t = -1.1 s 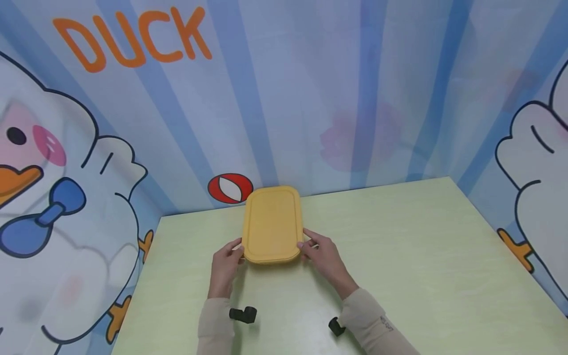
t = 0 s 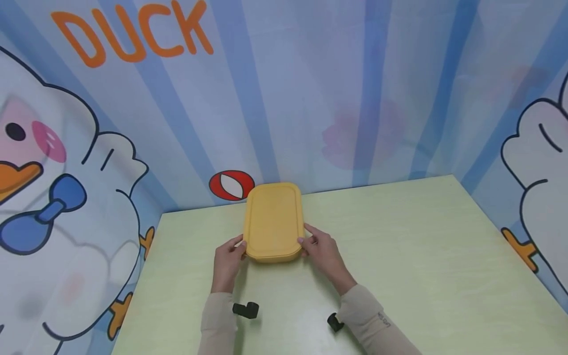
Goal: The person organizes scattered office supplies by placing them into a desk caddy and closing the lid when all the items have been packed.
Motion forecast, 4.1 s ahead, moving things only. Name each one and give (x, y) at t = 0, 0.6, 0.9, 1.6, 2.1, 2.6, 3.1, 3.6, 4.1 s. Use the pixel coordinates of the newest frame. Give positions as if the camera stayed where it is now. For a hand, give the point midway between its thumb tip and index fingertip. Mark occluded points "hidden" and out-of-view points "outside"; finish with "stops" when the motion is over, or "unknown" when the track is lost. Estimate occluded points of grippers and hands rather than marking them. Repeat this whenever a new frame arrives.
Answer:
left hand: (247, 233) (247, 233) (251, 230) (267, 223) (271, 216) (272, 209) (275, 203) unknown
right hand: (299, 227) (299, 225) (297, 226) (289, 220) (281, 213) (277, 211) (276, 209) (276, 211) (279, 214)

